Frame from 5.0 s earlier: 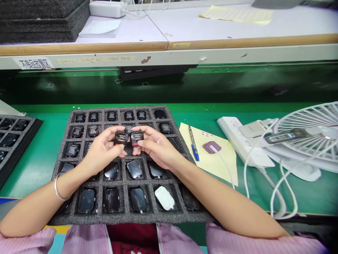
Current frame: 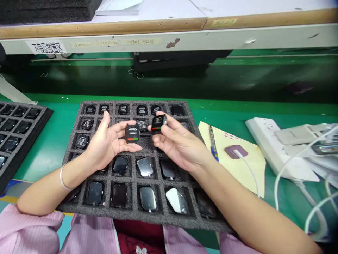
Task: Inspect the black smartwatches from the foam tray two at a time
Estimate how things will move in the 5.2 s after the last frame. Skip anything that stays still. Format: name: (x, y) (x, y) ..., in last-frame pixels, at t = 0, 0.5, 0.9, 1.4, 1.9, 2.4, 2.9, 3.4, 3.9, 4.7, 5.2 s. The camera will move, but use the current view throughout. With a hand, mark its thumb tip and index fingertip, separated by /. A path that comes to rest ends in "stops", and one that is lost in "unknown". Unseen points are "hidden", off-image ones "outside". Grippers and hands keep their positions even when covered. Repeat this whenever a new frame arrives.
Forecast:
black square smartwatch: (133, 133) (130, 133) (131, 136) (134, 135) (135, 136) (136, 137) (135, 135) (134, 130) (135, 125) (136, 119) hidden
black square smartwatch: (158, 123) (149, 134) (148, 137) (150, 136) (152, 136) (153, 136) (153, 135) (153, 131) (153, 127) (188, 125) hidden
left hand: (110, 105)/(138, 124) (137, 145)/(133, 121) (139, 147)/(135, 127) (137, 146)/(136, 126) (137, 146)/(136, 126) (137, 142)/(137, 126) (134, 145)/(137, 126) (136, 139)/(134, 114) (134, 134)/(136, 110) (119, 137)/(139, 72) unknown
right hand: (157, 127)/(157, 113) (147, 144)/(143, 124) (144, 145)/(142, 128) (149, 146)/(145, 126) (147, 144)/(146, 127) (149, 143)/(147, 127) (150, 143)/(147, 126) (152, 141)/(149, 119) (153, 138)/(150, 116) (185, 153)/(178, 91) unknown

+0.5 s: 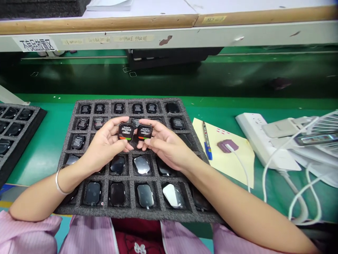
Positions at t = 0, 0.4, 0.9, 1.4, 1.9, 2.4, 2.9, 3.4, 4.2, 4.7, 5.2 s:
black square smartwatch: (126, 132) (126, 135) (129, 134) (131, 135) (132, 136) (131, 134) (130, 128) (131, 124) (129, 117) hidden hidden
black square smartwatch: (144, 132) (144, 135) (145, 134) (147, 134) (148, 134) (148, 133) (148, 129) (148, 125) (181, 123) hidden hidden
left hand: (133, 144)/(129, 120) (135, 145)/(130, 126) (133, 145)/(132, 124) (133, 144)/(132, 125) (133, 140)/(132, 125) (130, 144)/(132, 124) (131, 138)/(129, 113) (130, 133)/(131, 109) (111, 137)/(130, 70) unknown
right hand: (142, 142)/(139, 122) (139, 143)/(138, 126) (145, 144)/(140, 125) (143, 142)/(141, 125) (144, 142)/(142, 126) (145, 141)/(142, 124) (148, 139)/(144, 117) (148, 136)/(144, 114) (178, 150)/(170, 88) unknown

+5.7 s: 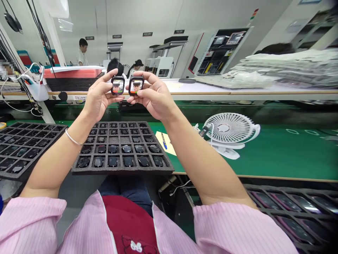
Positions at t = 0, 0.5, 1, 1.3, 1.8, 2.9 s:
black square smartwatch: (118, 85) (118, 100) (117, 122) (119, 128) stops
black square smartwatch: (136, 85) (131, 101) (127, 123) (127, 130) stops
left hand: (113, 82)/(117, 71) (117, 102)/(117, 93) (120, 125)/(117, 118) (122, 132)/(120, 125) (123, 133)/(120, 127) (122, 133)/(119, 128)
right hand: (133, 93)/(131, 75) (130, 108)/(128, 96) (128, 127)/(126, 119) (128, 134)/(125, 127) stops

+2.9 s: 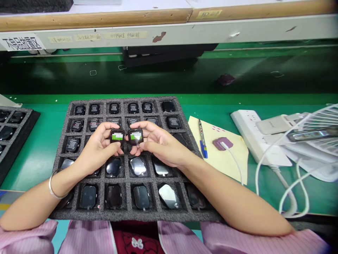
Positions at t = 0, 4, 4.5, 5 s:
black square smartwatch: (117, 137) hidden hidden (102, 128)
right hand: (136, 148)/(131, 128) (133, 137)/(134, 127) (133, 136)/(132, 127) (137, 140)/(136, 123)

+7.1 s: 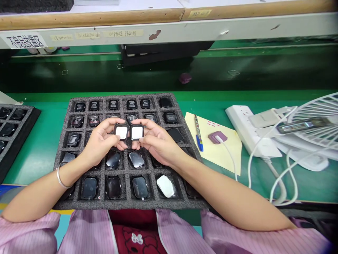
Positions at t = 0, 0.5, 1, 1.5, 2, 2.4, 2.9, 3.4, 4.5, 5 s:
right hand: (137, 141)/(132, 124) (133, 133)/(131, 126) (132, 135)/(131, 125) (132, 139)/(132, 123) (133, 132)/(134, 126) (132, 138)/(134, 125) (132, 140)/(136, 122) (135, 135)/(138, 121) stops

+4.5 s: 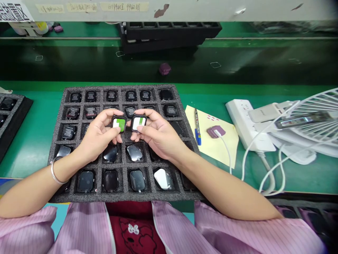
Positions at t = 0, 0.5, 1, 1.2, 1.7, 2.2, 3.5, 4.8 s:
right hand: (133, 128)/(136, 114) (134, 126)/(137, 114) (133, 128)/(137, 114) (132, 130)/(137, 114) (136, 123)/(139, 115) (133, 129)/(139, 114) (133, 133)/(134, 111) (140, 124)/(136, 112)

